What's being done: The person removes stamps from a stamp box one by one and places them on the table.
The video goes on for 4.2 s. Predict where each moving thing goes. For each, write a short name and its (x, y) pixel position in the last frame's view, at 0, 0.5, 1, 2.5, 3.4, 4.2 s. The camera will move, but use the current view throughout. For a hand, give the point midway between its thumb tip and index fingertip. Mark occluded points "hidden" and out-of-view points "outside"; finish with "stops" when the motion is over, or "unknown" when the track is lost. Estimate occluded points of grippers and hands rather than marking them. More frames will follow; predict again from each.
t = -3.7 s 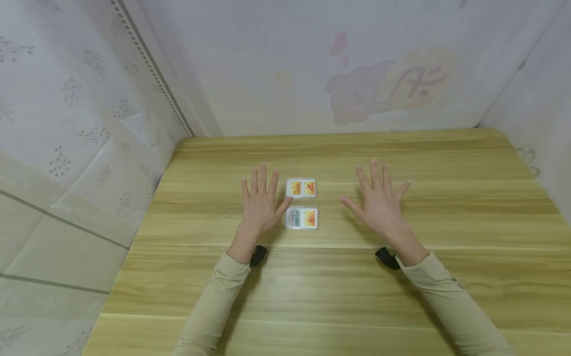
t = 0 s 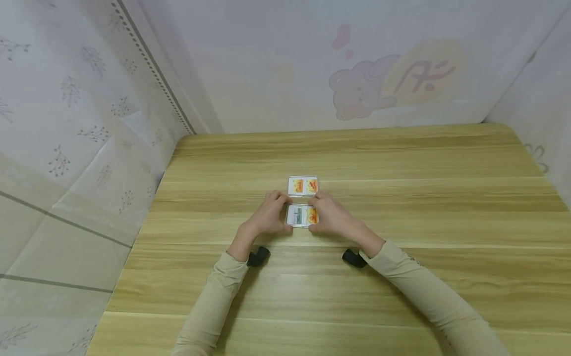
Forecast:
clear plastic box lid: (303, 216) (303, 216) (305, 214) (330, 212) (346, 210) (359, 211)
right hand: (303, 219) (303, 218) (304, 216) (331, 213) (349, 211) (361, 212)

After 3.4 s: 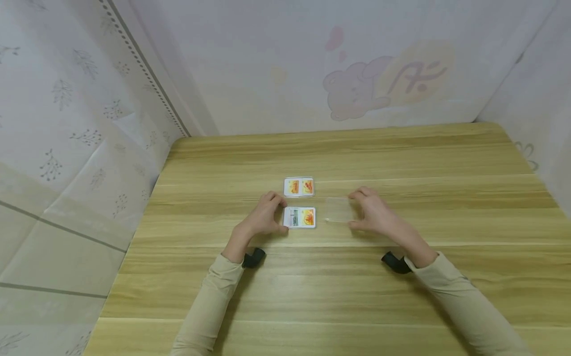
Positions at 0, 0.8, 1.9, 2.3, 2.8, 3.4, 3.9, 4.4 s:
clear plastic box lid: (342, 210) (354, 210) (371, 213) (377, 214) (382, 215) (389, 217) (393, 219) (397, 219)
right hand: (344, 211) (356, 211) (375, 215) (379, 216) (385, 217) (393, 219) (397, 221) (400, 221)

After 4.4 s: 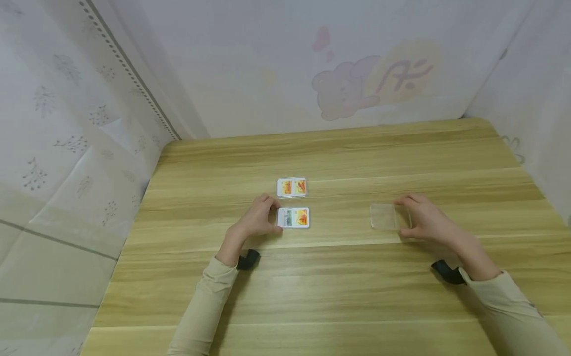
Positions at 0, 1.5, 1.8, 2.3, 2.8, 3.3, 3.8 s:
right hand: (393, 218) (385, 216) (386, 215) (386, 215) (383, 214) (375, 210) (362, 207)

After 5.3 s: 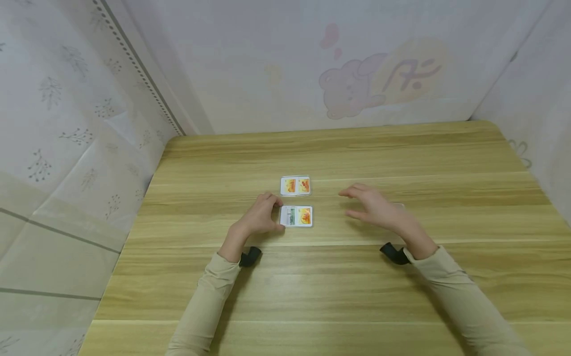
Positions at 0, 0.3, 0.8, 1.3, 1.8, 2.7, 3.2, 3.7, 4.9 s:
right hand: (336, 204) (331, 205) (322, 205) (313, 207) (308, 210) (297, 214) (297, 216) (298, 218) (299, 209)

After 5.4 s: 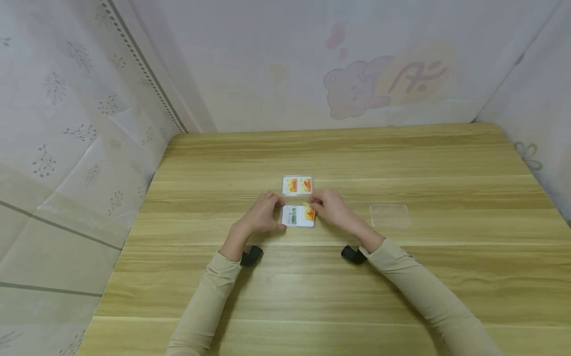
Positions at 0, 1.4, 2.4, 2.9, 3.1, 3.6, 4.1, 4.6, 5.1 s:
orange and yellow stamp: (310, 212) (323, 211) (339, 209) (347, 210) (350, 210) (354, 211) (355, 214) stops
right hand: (303, 206) (316, 204) (334, 201) (342, 202) (344, 203) (349, 204) (349, 207) stops

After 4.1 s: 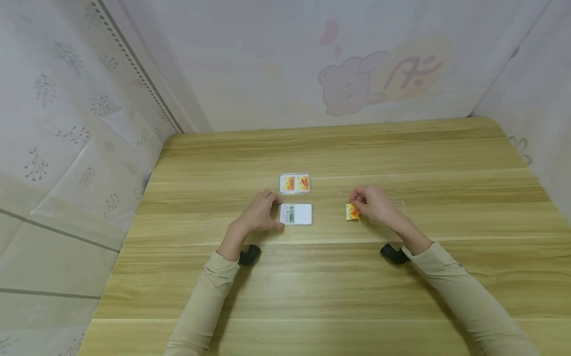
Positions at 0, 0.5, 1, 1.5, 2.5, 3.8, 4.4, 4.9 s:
right hand: (346, 204) (347, 208) (348, 208) (348, 209) (335, 201) (298, 206) (289, 207) (285, 208)

